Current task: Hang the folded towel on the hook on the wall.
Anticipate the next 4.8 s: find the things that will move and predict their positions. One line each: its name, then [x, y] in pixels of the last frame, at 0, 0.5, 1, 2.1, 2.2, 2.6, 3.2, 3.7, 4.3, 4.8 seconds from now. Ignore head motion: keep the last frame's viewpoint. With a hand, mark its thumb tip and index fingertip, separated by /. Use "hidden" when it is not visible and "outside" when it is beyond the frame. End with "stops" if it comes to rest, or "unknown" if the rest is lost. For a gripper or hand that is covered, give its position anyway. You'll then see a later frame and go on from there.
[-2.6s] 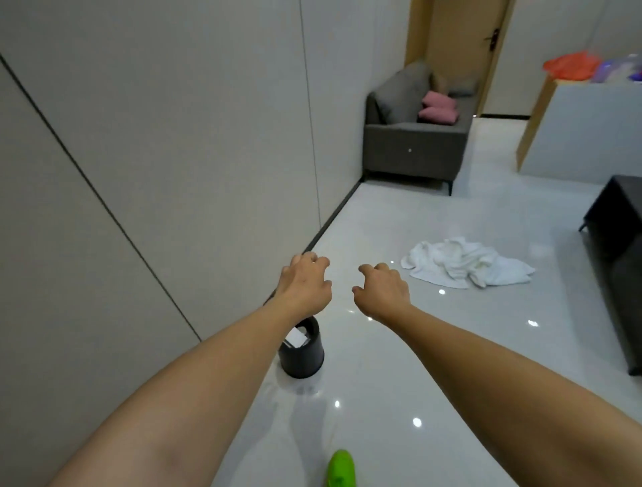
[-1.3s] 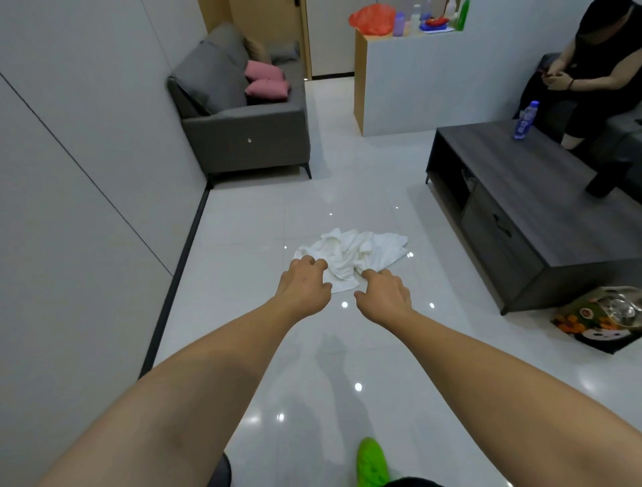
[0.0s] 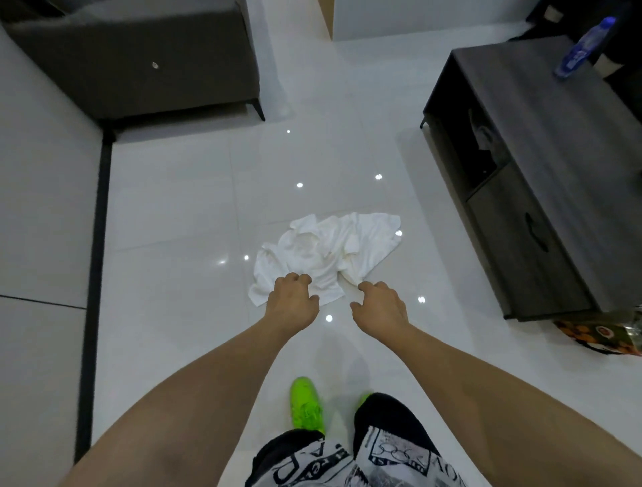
white hand towel: [331, 244] [331, 244] [331, 244] [331, 244] [331, 244] [331, 244] [335, 242] [330, 228] [336, 123] [431, 32]
left hand: [314, 293]/[305, 277] [330, 240]/[320, 236] [336, 235]/[329, 235] [333, 258]/[330, 258] [332, 255]/[329, 255] [331, 253]/[327, 253] [331, 251]/[327, 251] [324, 215]/[318, 216] [309, 49]/[302, 43] outside
right hand: [354, 300]/[362, 286] [359, 246]/[361, 241] [354, 240]/[357, 239] [353, 242]/[352, 245] [354, 242]/[353, 243] [353, 242]/[354, 244] [347, 243]/[347, 244] [342, 209]/[345, 211] [357, 36]/[352, 47] outside

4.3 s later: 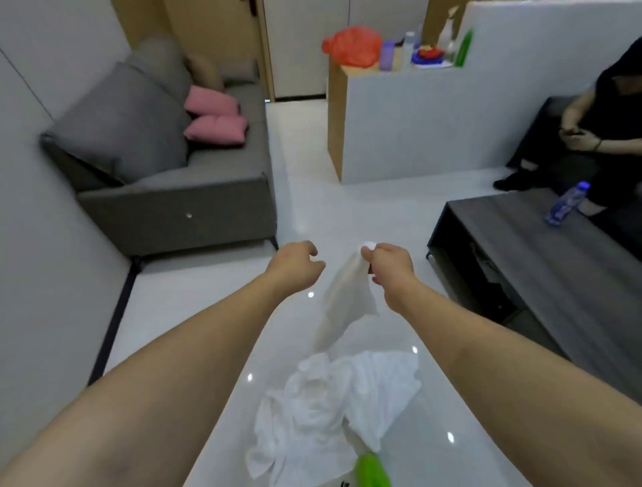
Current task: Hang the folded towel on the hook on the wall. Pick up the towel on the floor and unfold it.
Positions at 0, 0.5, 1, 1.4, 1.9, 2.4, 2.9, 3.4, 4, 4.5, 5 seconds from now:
white hand towel: [346, 299] [435, 272] outside outside hidden hidden hidden outside outside outside outside
left hand: [320, 259]/[314, 249] [445, 166]/[437, 143] outside unknown
right hand: [364, 249]/[360, 256] [560, 119]/[547, 127] unknown

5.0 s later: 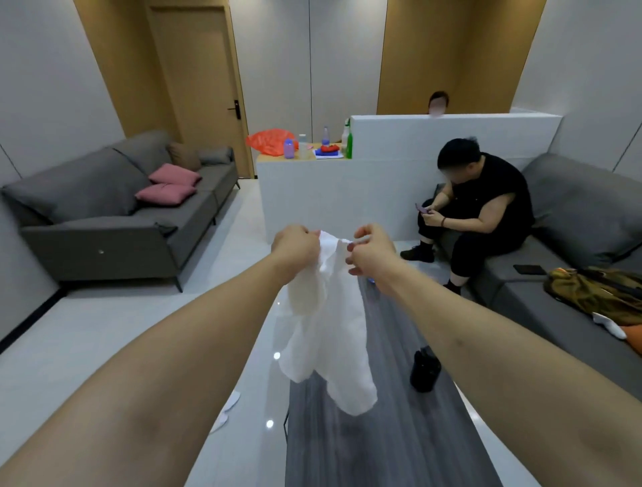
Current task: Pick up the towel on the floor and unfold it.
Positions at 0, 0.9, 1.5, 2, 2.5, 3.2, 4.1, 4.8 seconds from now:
white hand towel: [331, 321] [328, 314] [327, 345] [346, 355] [388, 120] [376, 248] [374, 231] [390, 247]
left hand: [314, 230]/[314, 247] [307, 265]/[311, 267] [298, 278]/[296, 273] [330, 323]/[320, 313] [340, 28]/[329, 43] [319, 205]/[317, 201] [330, 154]/[317, 161] [343, 204]/[323, 216]
right hand: [356, 255]/[353, 238] [340, 220]/[344, 226] [354, 282]/[354, 280] [370, 324]/[378, 326] [430, 17]/[429, 25] [415, 189]/[417, 193] [412, 149]/[410, 156] [431, 204]/[430, 210]

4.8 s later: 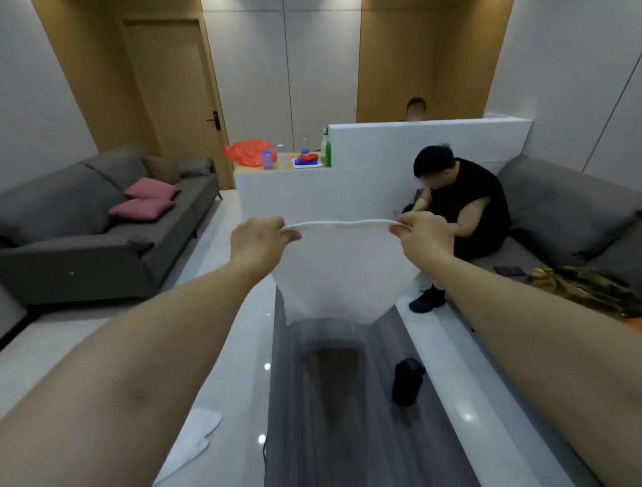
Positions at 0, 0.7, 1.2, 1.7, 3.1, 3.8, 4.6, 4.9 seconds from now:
white hand towel: [341, 276] outside [325, 481] [330, 433] [332, 436] [332, 443] stops
left hand: [300, 227]/[280, 240] outside [265, 482]/[261, 478] [276, 407]/[277, 410] [296, 390]/[291, 379] [315, 404]/[306, 387] outside/[319, 476] outside
right hand: [392, 223]/[392, 229] outside [391, 464]/[398, 478] [382, 404]/[384, 411] [363, 392]/[363, 372] [336, 402]/[342, 384] outside outside

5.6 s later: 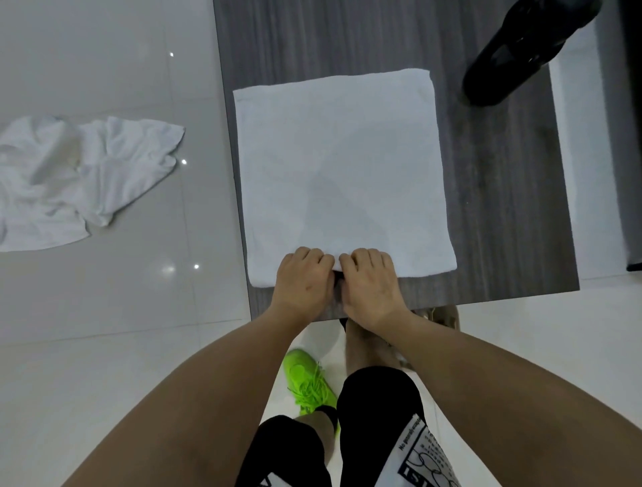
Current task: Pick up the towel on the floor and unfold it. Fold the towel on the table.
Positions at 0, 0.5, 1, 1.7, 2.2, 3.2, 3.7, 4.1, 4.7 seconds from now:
white hand towel: [343, 178] [342, 188] [336, 198] hidden hidden hidden hidden hidden hidden
left hand: [327, 269]/[321, 275] [331, 248]/[327, 256] unknown
right hand: [353, 281]/[350, 269] [363, 254]/[357, 244] outside unknown

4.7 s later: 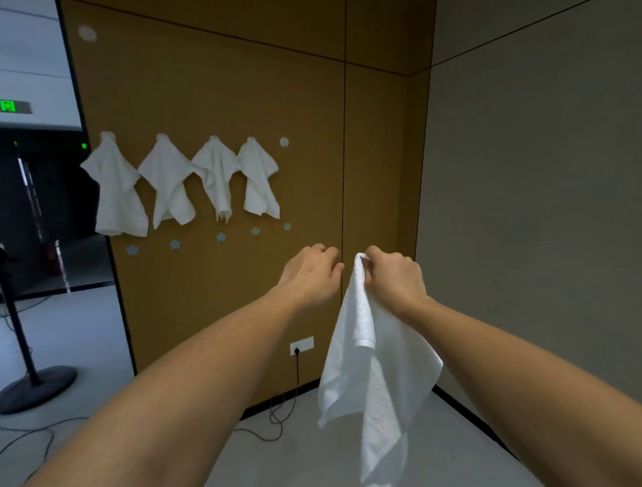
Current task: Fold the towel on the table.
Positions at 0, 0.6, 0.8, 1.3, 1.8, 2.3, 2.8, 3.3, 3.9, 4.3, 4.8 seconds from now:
white hand towel: [377, 367] [350, 282] [348, 276] [360, 252] [345, 243] [313, 222] [299, 207] [295, 189] [288, 176] stops
left hand: [340, 258]/[335, 255] [324, 218]/[321, 216] [325, 216]/[322, 214] [339, 205]/[334, 209] [335, 208]/[330, 203] [303, 188]/[302, 189] [291, 174]/[291, 176] [284, 153]/[285, 156] [281, 134]/[283, 133] [280, 141]/[282, 139] [283, 147]/[281, 146]
right hand: [366, 258]/[367, 257] [343, 219]/[344, 223] [344, 217]/[345, 220] [349, 206]/[351, 212] [336, 202]/[336, 209] [304, 185]/[306, 191] [293, 171]/[293, 177] [293, 155]/[296, 161] [290, 136]/[291, 136] [290, 141]/[288, 141] [290, 146]/[287, 147]

